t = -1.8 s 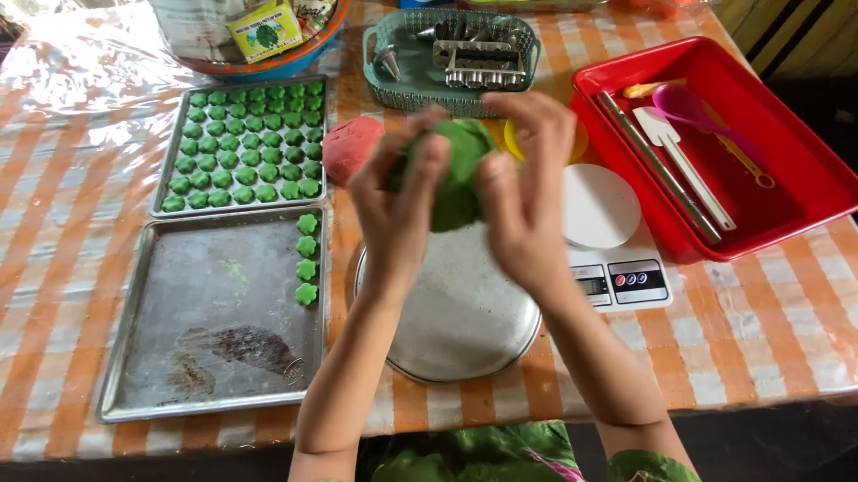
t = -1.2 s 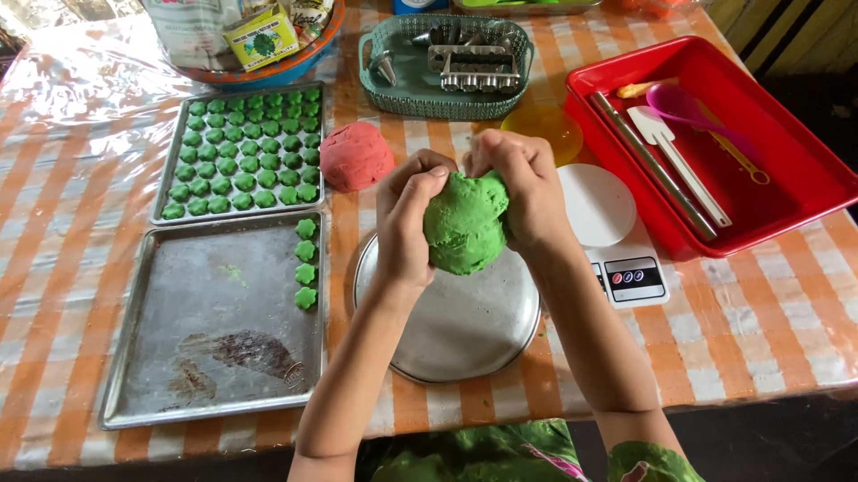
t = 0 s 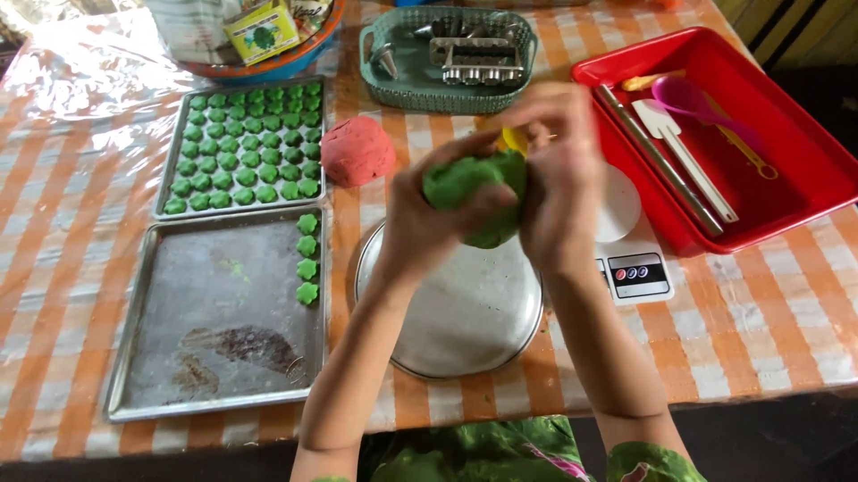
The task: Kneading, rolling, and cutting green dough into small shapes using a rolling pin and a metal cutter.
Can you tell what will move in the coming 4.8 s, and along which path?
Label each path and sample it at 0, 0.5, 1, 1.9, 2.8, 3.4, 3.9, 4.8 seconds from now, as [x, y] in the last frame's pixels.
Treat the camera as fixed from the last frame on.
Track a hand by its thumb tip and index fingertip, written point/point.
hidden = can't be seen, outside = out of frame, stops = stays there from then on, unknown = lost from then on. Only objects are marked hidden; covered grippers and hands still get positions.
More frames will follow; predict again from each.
large green dough lump: [476, 197] [460, 174] [473, 237] [501, 194] [477, 203] [462, 229] [456, 242] [475, 153]
left hand: [511, 197]/[496, 141] [409, 149]/[446, 133] [440, 160]/[495, 106] [552, 241]/[522, 140] [528, 243]/[503, 129] [451, 184]/[456, 182] [400, 155]/[436, 108] [510, 141]/[502, 126]
right hand: [522, 167]/[512, 130] [531, 134]/[483, 135] [464, 193]/[489, 223] [543, 99]/[532, 148] [503, 143]/[489, 202] [559, 134]/[498, 116] [492, 167]/[450, 199] [673, 94]/[661, 36]

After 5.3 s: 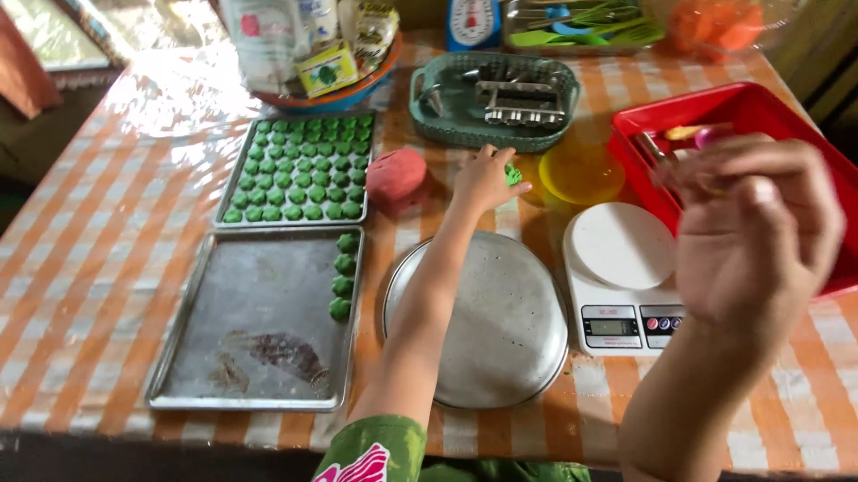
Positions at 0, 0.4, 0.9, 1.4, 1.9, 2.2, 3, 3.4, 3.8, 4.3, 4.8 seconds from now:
large green dough lump: [509, 175] [494, 174] [505, 164] [501, 172] [492, 175] [501, 168] [499, 172] [494, 173] [497, 177] [490, 175] [490, 175]
white spatula: [742, 209] [742, 209] [742, 209] [691, 152] [446, 141] [469, 167] [479, 184] [485, 180] [495, 202] [498, 204] [630, 113]
left hand: [530, 184]/[511, 151] [516, 197]/[482, 135] [521, 182]/[489, 162] [512, 210]/[480, 156] [500, 201]/[474, 177] [477, 196]/[474, 181] [474, 197]/[469, 196] [462, 194]/[461, 190] [473, 207]/[470, 202] [488, 211]/[470, 200] [537, 203]/[542, 140]

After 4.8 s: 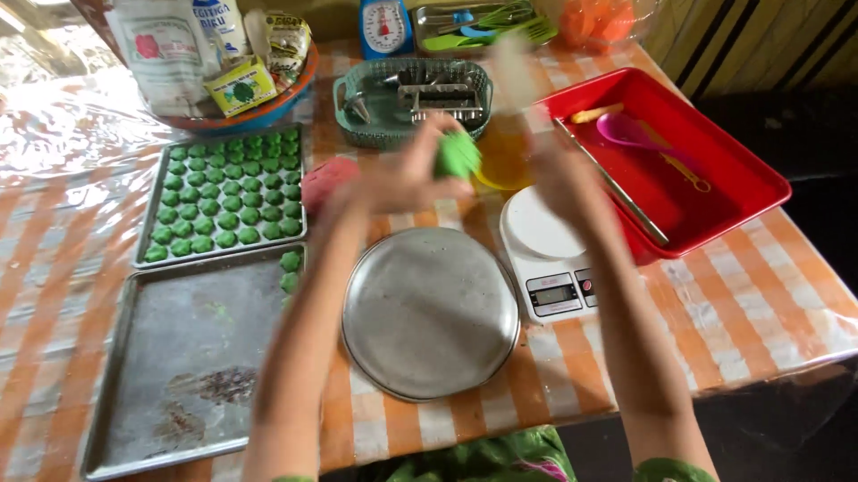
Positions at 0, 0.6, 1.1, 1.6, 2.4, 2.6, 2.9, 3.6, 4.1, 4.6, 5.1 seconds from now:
white spatula: [526, 100] [639, 137] [689, 127] [686, 137] [470, 183] [453, 179] [424, 176] [408, 181] [411, 181] [631, 107] [684, 118]
smaller green dough ball: [456, 155] [552, 208] stops
tiny green dough piece: hidden hidden hidden hidden hidden hidden hidden hidden [403, 190] [526, 203] [522, 217]
left hand: [466, 195]/[460, 135] [554, 210]/[561, 177] [221, 440]/[236, 438] [241, 408]/[264, 407] [438, 193]/[419, 146] [409, 208]/[386, 158] [427, 192]/[405, 191] [416, 199]/[402, 203] [414, 203]/[396, 202] [539, 222]/[521, 197] [510, 223]/[520, 220]
right hand: [533, 169]/[540, 146] [640, 175]/[642, 179] [671, 163]/[652, 173] [664, 171]/[655, 174] [495, 209]/[500, 204] [479, 207]/[457, 179] [459, 199]/[437, 175] [439, 209]/[423, 186] [429, 203]/[417, 185] [636, 132]/[623, 129] [684, 150]/[680, 147]

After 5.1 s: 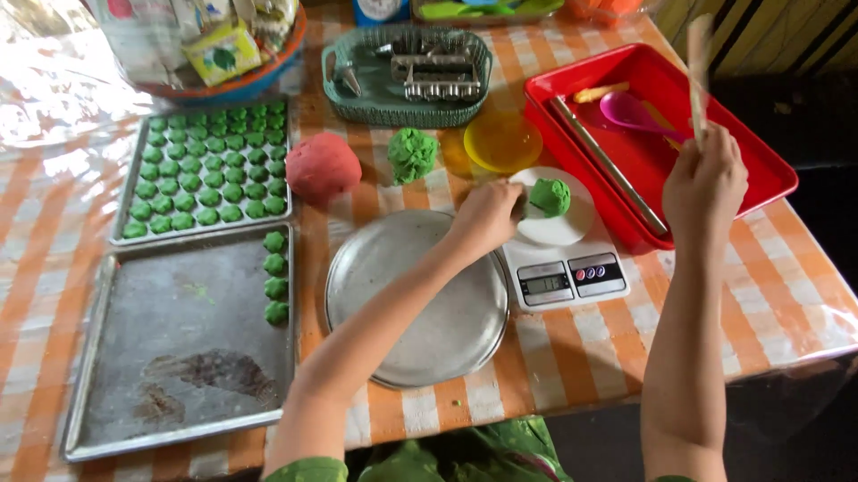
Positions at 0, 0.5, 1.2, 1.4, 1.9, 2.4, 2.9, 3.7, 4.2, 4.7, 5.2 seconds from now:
white spatula: [698, 107] [671, 134] [678, 146] [677, 144] [646, 150] [638, 158] [628, 168] [576, 145] stops
smaller green dough ball: [550, 197] [550, 197] [550, 197] [550, 197] [550, 197] [550, 197] [550, 197] [548, 200] [501, 213] [461, 224] [426, 234]
tiny green dough piece: [519, 208] [545, 194] hidden hidden hidden hidden hidden hidden hidden hidden hidden
left hand: [506, 214]/[517, 211] [545, 204]/[551, 179] [304, 389]/[311, 393] [305, 388]/[308, 382] [324, 386]/[320, 382] [310, 394]/[320, 395] [315, 399]/[322, 402] [359, 372]/[361, 349] [395, 376]/[395, 355] stops
right hand: [695, 142]/[691, 139] [680, 164]/[680, 156] [691, 166]/[694, 147] [691, 166]/[695, 148] [666, 171]/[661, 170] [650, 176]/[654, 174] [642, 194]/[649, 170] [556, 195]/[539, 177] [367, 357]/[340, 305] [394, 308]/[410, 313] [407, 191]/[399, 203]

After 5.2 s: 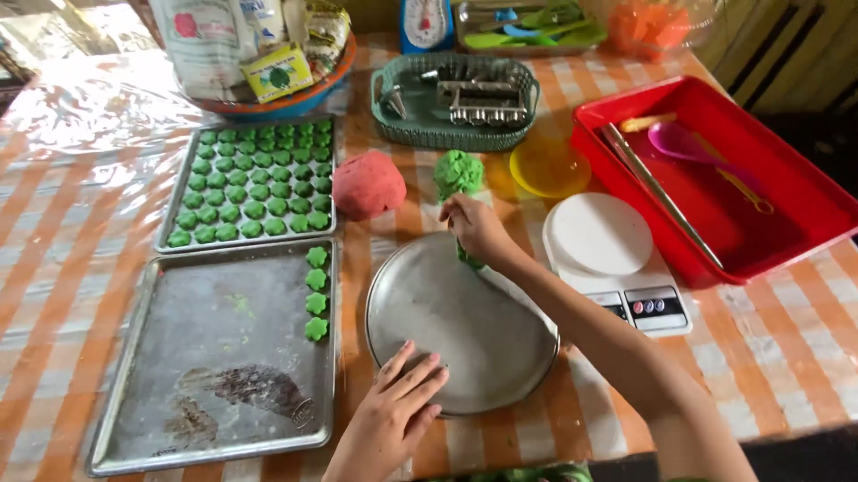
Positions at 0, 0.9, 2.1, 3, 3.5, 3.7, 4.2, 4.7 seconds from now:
smaller green dough ball: [469, 254] [438, 274] [469, 328] [464, 294] [482, 308] [475, 319] [451, 351] [445, 347]
left hand: [438, 405]/[446, 373] [450, 420]/[442, 371] [440, 416]/[439, 375] [439, 411]/[438, 375] [440, 413]/[441, 375] [437, 414]/[431, 387] [441, 412]/[431, 352] [441, 411]/[433, 358]
right hand: [452, 210]/[443, 221] [409, 292]/[399, 246] [412, 447]/[368, 375] [436, 282]/[409, 292] [460, 296]/[452, 250] [442, 379]/[421, 337] [449, 379]/[442, 342] [439, 360]/[423, 355]

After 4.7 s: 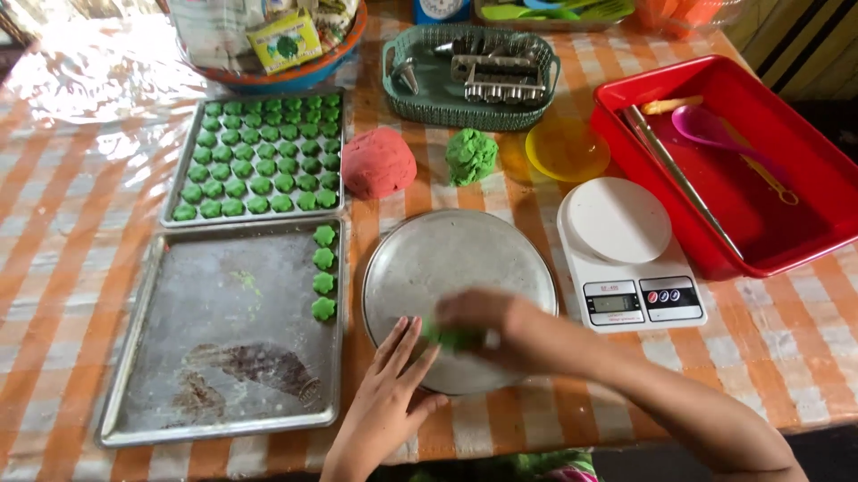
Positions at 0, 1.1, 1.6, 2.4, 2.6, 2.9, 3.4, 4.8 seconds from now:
smaller green dough ball: [453, 333] hidden [480, 241] [470, 222] [469, 226] [481, 257] hidden hidden
right hand: [448, 347]/[431, 341] [381, 357]/[354, 291] [458, 190]/[470, 142] [453, 236]/[446, 205] [455, 165]/[447, 154] [418, 326]/[404, 270] [382, 333]/[358, 272] [414, 331]/[380, 288]

